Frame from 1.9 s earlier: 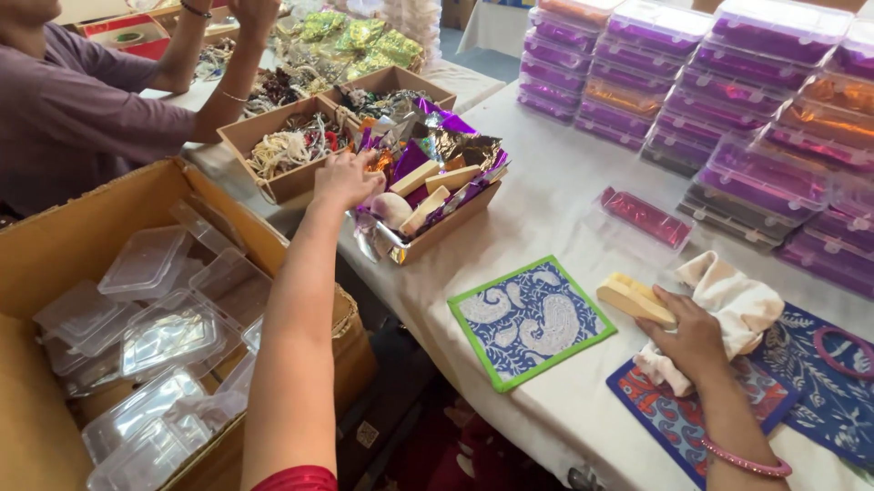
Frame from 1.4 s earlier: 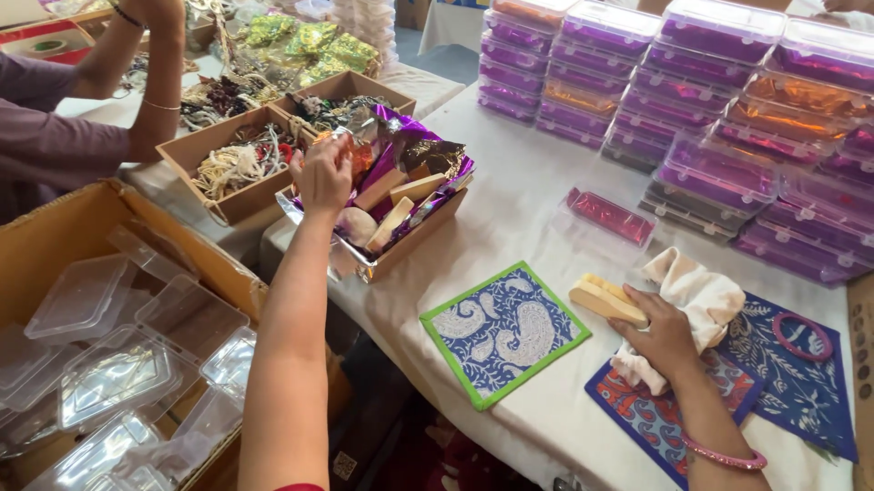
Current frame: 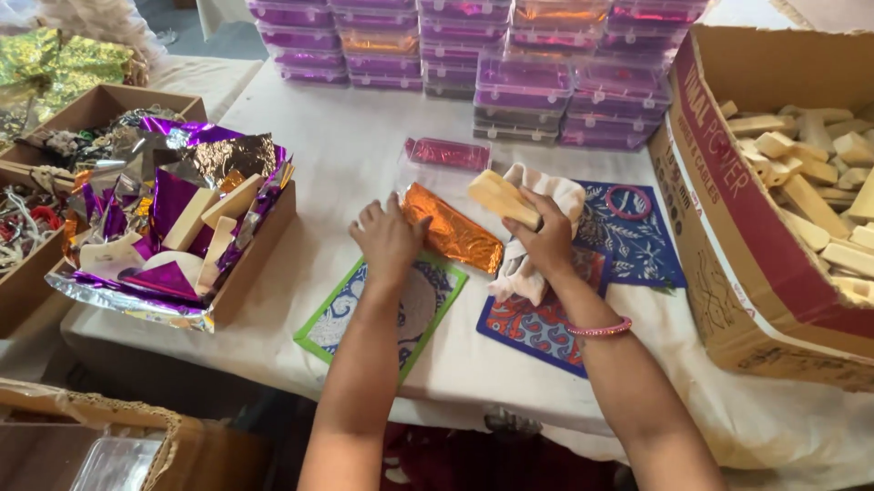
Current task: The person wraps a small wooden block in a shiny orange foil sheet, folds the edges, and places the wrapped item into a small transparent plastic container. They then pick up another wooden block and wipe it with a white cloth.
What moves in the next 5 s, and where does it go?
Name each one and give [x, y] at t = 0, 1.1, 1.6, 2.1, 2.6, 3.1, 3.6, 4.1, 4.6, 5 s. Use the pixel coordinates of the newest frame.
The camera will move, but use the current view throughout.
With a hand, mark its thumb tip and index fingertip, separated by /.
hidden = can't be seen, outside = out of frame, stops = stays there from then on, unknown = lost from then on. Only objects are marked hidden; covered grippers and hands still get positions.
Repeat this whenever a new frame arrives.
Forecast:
small stack of pale wooden blocks: [504, 199] [456, 226] [460, 242] [465, 253] [457, 254] [454, 226] [456, 231] [456, 233] [455, 239] [460, 243]
shiny orange foil sheet: [453, 230] [463, 199] [457, 216] [456, 222] [459, 217] [457, 206] stops
left hand: [432, 221]/[398, 191] [465, 238]/[450, 212] [448, 274]/[437, 203] [457, 284]/[453, 241] [445, 217]/[438, 191] [442, 242]/[441, 224] [450, 232]/[447, 222] [438, 222]/[437, 205] [455, 231]/[442, 215] [453, 240]/[446, 214]
right hand: [504, 221]/[521, 187] [464, 248]/[475, 208] [468, 262]/[471, 227] [481, 228]/[488, 203] [459, 267]/[467, 236] [462, 289]/[464, 264] [469, 245]/[472, 231] [468, 263]/[469, 236] [485, 258]/[483, 240] [490, 259]/[488, 241]

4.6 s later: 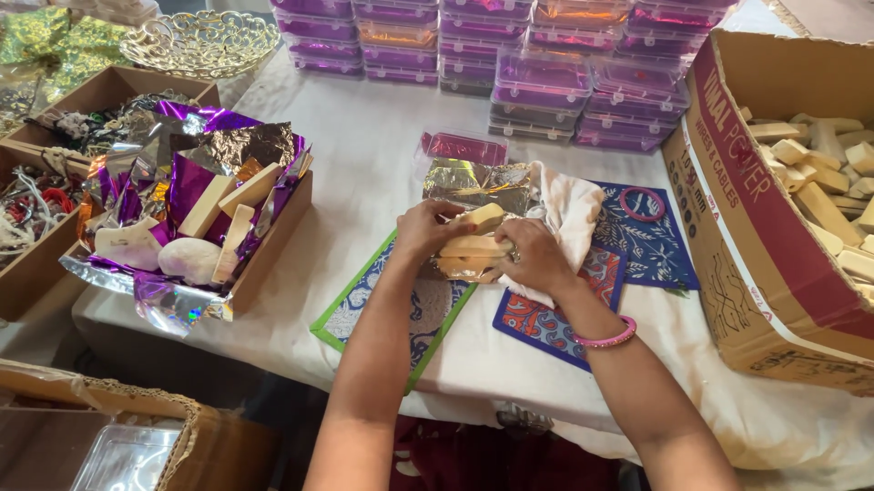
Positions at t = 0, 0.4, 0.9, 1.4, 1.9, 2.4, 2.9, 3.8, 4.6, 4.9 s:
small stack of pale wooden blocks: [472, 237] [478, 241] [476, 231] [482, 228] [489, 220] hidden hidden hidden hidden hidden
shiny orange foil sheet: [477, 207] [477, 207] [479, 209] [479, 207] [481, 205] [473, 213] [473, 216] [477, 218] stops
left hand: [473, 229]/[459, 213] [471, 239]/[464, 212] [476, 245]/[470, 214] [470, 244]/[472, 220] [473, 273]/[476, 217] [457, 222]/[457, 214] [458, 224]/[455, 211] [472, 225]/[465, 221] [473, 221]/[462, 219] [473, 210]/[461, 203]
right hand: [502, 257]/[502, 240] [507, 258]/[506, 240] [490, 250]/[494, 235] [495, 260]/[499, 253] [508, 232]/[511, 223] [502, 232]/[510, 232] [498, 238]/[509, 232] [546, 212]/[549, 210] [481, 255]/[482, 230] [480, 258]/[490, 227]

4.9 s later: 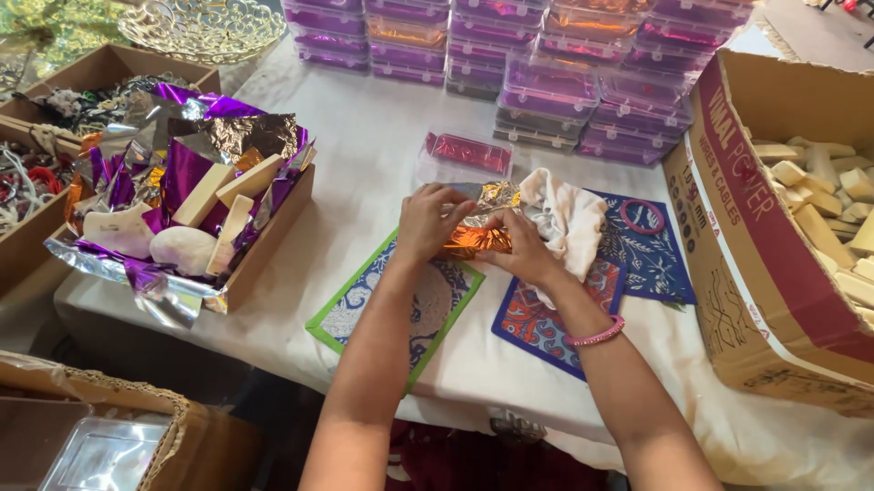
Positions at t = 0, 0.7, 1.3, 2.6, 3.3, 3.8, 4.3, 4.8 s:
left hand: [474, 208]/[462, 201] [428, 201]/[417, 195] [480, 262]/[472, 234] [466, 234]/[466, 223] [470, 237]/[469, 223] [462, 233]/[431, 193] [463, 235]/[454, 211] [451, 231]/[450, 215]
right hand: [478, 256]/[490, 226] [475, 257]/[490, 228] [487, 255]/[494, 233] [509, 217]/[525, 210] [489, 244]/[498, 202] [491, 240]/[493, 209] [490, 237]/[500, 206] [493, 251]/[495, 237]

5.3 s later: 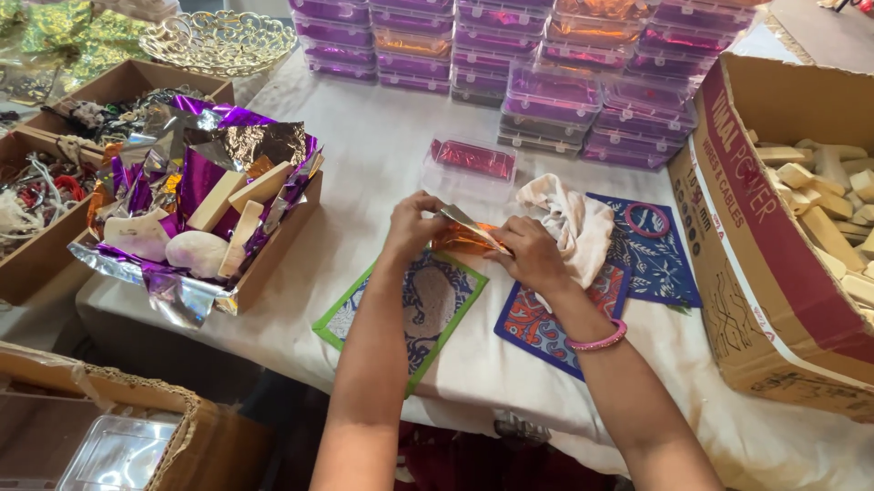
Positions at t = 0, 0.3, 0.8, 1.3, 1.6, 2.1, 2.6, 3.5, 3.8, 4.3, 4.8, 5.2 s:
shiny orange foil sheet: [467, 235] [478, 234] [480, 234] [491, 233] [480, 233] [476, 234] [480, 232] [479, 223] [486, 228] [490, 229] [491, 230] [484, 230]
left hand: [447, 224]/[447, 211] [482, 251]/[479, 208] [467, 237]/[470, 233] [464, 233]/[463, 233] [463, 233]/[463, 235] [463, 238]/[458, 211] [461, 230]/[464, 229] [457, 218]/[461, 216] [480, 238]/[485, 213] [471, 228]/[474, 229] stops
right hand: [485, 257]/[488, 234] [493, 252]/[492, 235] [505, 248]/[491, 228] [521, 244]/[527, 237] [500, 249]/[488, 224] [506, 246]/[490, 235] [506, 247]/[495, 234] [512, 235]/[499, 220] [512, 236]/[502, 222] [503, 240]/[512, 232] [511, 238]/[514, 226] [502, 238]/[497, 225]

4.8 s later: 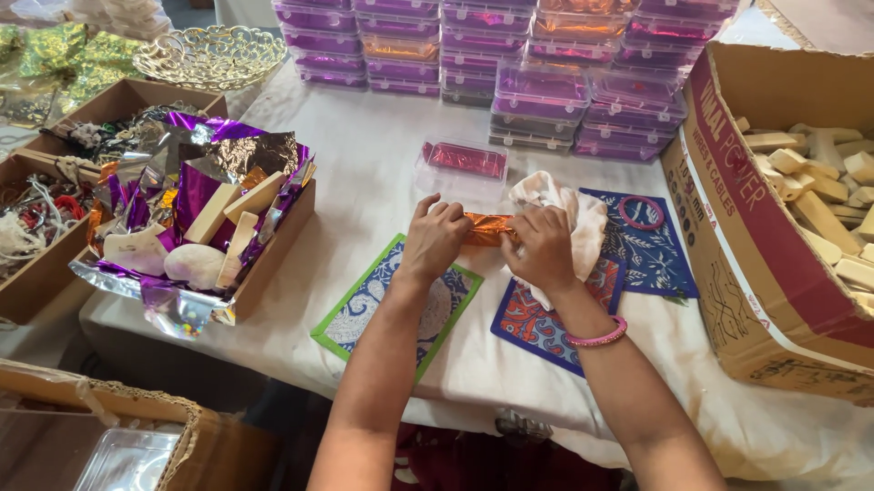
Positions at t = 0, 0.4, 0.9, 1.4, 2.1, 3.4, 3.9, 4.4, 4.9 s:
left hand: [462, 228]/[464, 230] [463, 228]/[466, 230] [465, 226]/[466, 227] [464, 236]/[464, 219] [470, 238]/[469, 211] [458, 212]/[449, 190] [479, 230]/[479, 220] stops
right hand: [506, 237]/[509, 224] [497, 237]/[492, 224] [497, 237]/[491, 220] [499, 235]/[493, 223] [497, 237]/[493, 225] [498, 239]/[494, 226] [538, 206]/[536, 211] [531, 209]/[539, 197] [519, 221]/[526, 206]

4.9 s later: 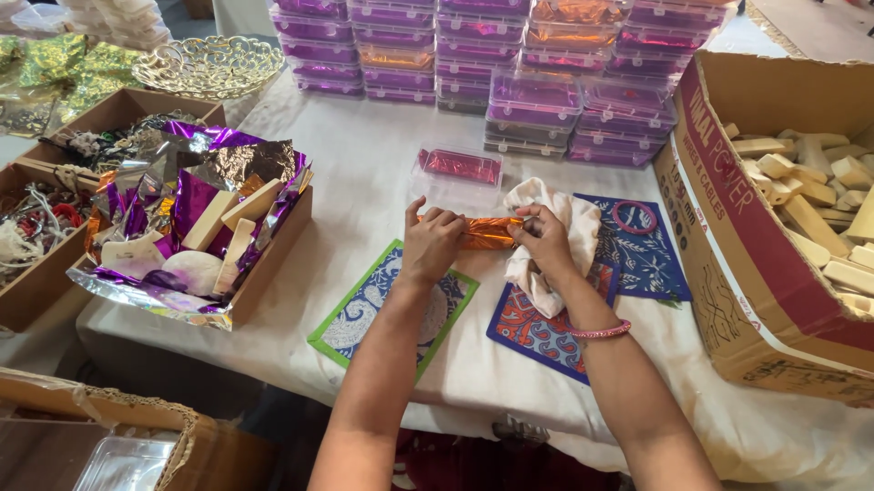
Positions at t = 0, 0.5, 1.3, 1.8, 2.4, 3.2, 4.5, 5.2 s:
right hand: [512, 227]/[518, 213] [519, 221]/[523, 212] [492, 242]/[492, 210] [490, 241]/[488, 209] [488, 238]/[491, 201] [488, 238]/[488, 231] [482, 254]/[483, 234] [477, 252]/[483, 235]

